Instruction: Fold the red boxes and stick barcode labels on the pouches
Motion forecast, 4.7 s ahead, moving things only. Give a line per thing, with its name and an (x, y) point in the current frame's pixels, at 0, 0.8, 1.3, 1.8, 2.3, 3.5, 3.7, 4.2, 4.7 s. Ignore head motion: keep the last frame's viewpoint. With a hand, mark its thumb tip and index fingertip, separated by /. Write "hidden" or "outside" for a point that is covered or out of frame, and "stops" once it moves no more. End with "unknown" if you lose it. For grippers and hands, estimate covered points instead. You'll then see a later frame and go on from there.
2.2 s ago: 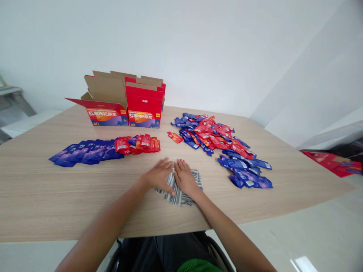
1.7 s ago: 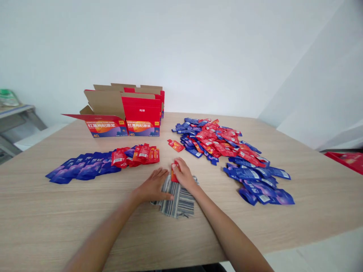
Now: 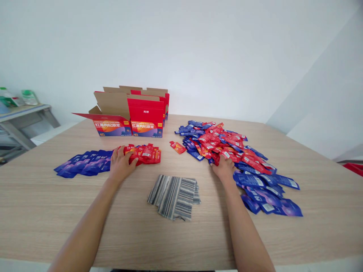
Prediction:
red pouch: (219, 158) (202, 152) (173, 195) (174, 196) (176, 195) (178, 193) (177, 195) stops
left hand: (136, 158)/(133, 153) (171, 202)/(176, 179) (165, 192)/(170, 176) (171, 182)/(172, 182) (170, 182)/(167, 184) (167, 180)/(171, 176) (168, 186)/(171, 178) (168, 187)/(174, 185) (170, 194)/(174, 183)
right hand: (212, 163)/(220, 155) (219, 151)/(217, 149) (172, 174)/(173, 171) (169, 180)/(172, 177) (172, 169)/(174, 169) (175, 180)/(175, 171) (171, 183)/(172, 181) (173, 191)/(176, 192) (172, 194)/(173, 188)

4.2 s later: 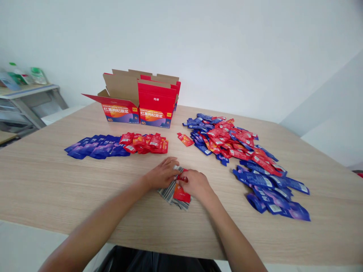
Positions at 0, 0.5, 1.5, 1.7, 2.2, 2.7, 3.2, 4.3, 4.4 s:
red pouch: (183, 188) (184, 187) (185, 177) (186, 177) (185, 176) (189, 174) (191, 170) (187, 167) (186, 170)
gray striped cloth: (178, 188) (178, 187) (180, 182) (181, 183) (181, 184) (182, 181) stops
left hand: (174, 177)/(181, 176) (176, 184)/(180, 174) (180, 182)/(182, 169) (183, 185)/(182, 172) (183, 186)/(182, 171) (180, 193)/(180, 169) stops
right hand: (179, 181)/(181, 182) (178, 184)/(179, 178) (180, 177)/(181, 166) (179, 175)/(181, 163) (181, 178)/(180, 171) (186, 174)/(185, 168) (188, 172)/(187, 165) (182, 173)/(186, 169) (184, 176)/(186, 174)

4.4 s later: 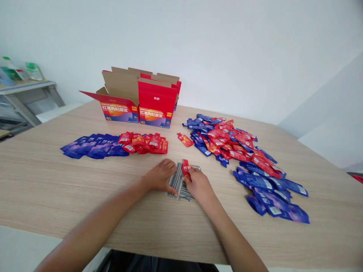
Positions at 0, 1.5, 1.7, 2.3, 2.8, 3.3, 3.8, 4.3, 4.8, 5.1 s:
red pouch: (187, 172) (185, 193) (184, 189) (184, 185) (187, 181) (184, 171) (189, 164) (188, 174) (177, 174) (186, 174)
left hand: (179, 197)/(176, 175) (179, 197)/(182, 167) (179, 197)/(181, 168) (178, 196)/(177, 174) (178, 196)/(177, 175) (179, 196)/(179, 169) (178, 196)/(177, 170) (178, 196)/(177, 172) (177, 195)/(180, 172) (178, 193)/(174, 159)
right hand: (184, 178)/(186, 175) (183, 188)/(178, 175) (185, 185)/(179, 171) (184, 175)/(182, 163) (187, 170)/(190, 161) (180, 168)/(183, 159) (185, 164)/(194, 151) (181, 171)/(183, 154) (178, 175)/(177, 167) (184, 172)/(192, 178)

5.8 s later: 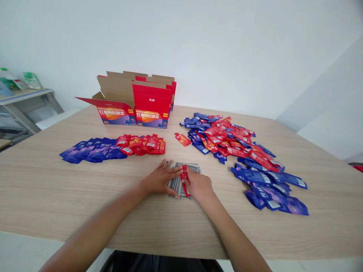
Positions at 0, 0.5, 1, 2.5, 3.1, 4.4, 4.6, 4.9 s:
red pouch: (185, 181) (184, 172) (181, 175) (182, 182) (183, 180) (178, 190) (182, 179) (188, 165)
left hand: (179, 197)/(183, 172) (179, 198)/(181, 167) (177, 199)/(178, 165) (177, 202)/(180, 164) (177, 203)/(182, 168) (174, 181)/(180, 168) (171, 174)/(179, 168) (170, 162)/(176, 160)
right hand: (185, 180)/(187, 171) (183, 170)/(186, 159) (169, 185)/(176, 166) (189, 192)/(186, 180) (178, 181)/(178, 167) (170, 204)/(170, 184) unknown

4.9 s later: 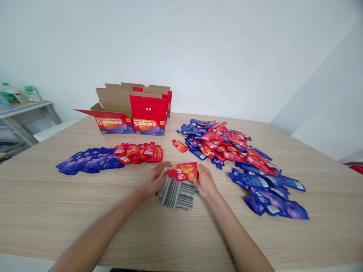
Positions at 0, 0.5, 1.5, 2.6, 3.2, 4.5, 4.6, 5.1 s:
red pouch: (184, 172) (173, 163) (132, 151) stops
red pouch: hidden hidden (216, 157) (181, 190) (181, 177) (184, 195) (186, 206) (185, 194)
left hand: (167, 170)/(173, 167) (173, 169)/(172, 169) (142, 154)/(140, 152) (177, 191)/(175, 188) (176, 192)/(175, 188) (175, 193)/(177, 180) stops
right hand: (194, 159)/(192, 167) (179, 169)/(175, 170) (216, 153)/(218, 158) (177, 194)/(177, 178) (179, 179)/(179, 171) (178, 200)/(178, 186) (175, 196)/(177, 183) (180, 204)/(184, 190)

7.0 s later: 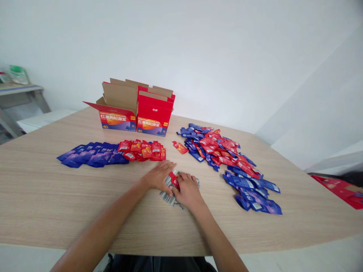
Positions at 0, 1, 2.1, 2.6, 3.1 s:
red pouch: (176, 181) (180, 176) (178, 189) (185, 188) (191, 178)
gray striped cloth: (178, 189) (178, 192) (179, 192) (179, 194) (180, 198)
left hand: (173, 197)/(177, 165) (171, 197)/(175, 169) (172, 198)/(175, 171) (173, 201)/(176, 173) (176, 205)/(180, 175)
right hand: (172, 186)/(176, 179) (184, 179)/(179, 177) (176, 190)/(174, 180) (180, 190)/(181, 180) (189, 181)/(187, 174)

